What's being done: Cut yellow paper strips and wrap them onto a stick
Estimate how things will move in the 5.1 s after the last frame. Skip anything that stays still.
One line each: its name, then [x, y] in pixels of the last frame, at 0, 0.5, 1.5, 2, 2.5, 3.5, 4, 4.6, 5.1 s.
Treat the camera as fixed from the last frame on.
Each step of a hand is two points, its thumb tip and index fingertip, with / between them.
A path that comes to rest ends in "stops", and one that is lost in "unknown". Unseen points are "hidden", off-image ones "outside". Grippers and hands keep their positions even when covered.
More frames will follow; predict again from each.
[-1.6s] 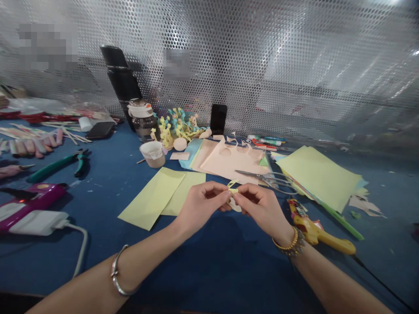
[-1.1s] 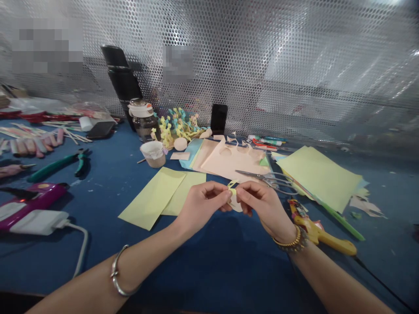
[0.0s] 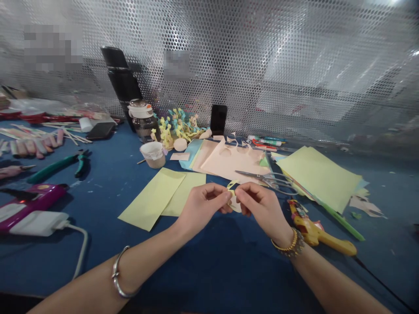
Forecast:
yellow paper strip: [233, 195] [232, 195] [231, 205] [236, 210] [248, 222] [218, 181] [217, 182] [218, 181] [221, 182]
right hand: [236, 190]/[235, 198] [238, 188]/[237, 198] [236, 191]/[236, 201] [234, 198]/[236, 201] [233, 200]/[232, 199] [232, 200]/[234, 200] [235, 197]/[235, 197] stops

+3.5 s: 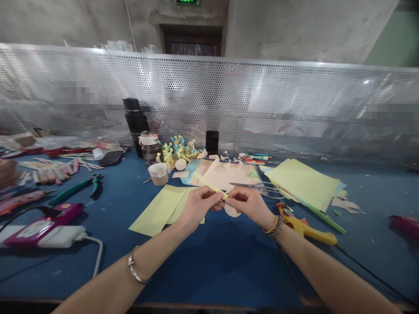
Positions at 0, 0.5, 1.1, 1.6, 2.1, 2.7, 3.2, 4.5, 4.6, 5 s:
yellow paper strip: [213, 187] [213, 187] [214, 187] [216, 187] [225, 196] [232, 207] [235, 205] [224, 196] [224, 196] [234, 204]

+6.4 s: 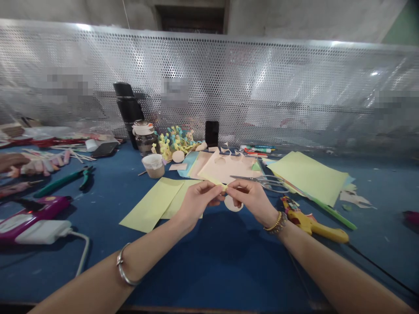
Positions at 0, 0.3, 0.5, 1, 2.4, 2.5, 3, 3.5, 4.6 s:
yellow paper strip: [215, 182] [215, 181] [224, 188] [225, 187] [227, 195] [228, 196] [230, 193] [225, 194] [224, 188]

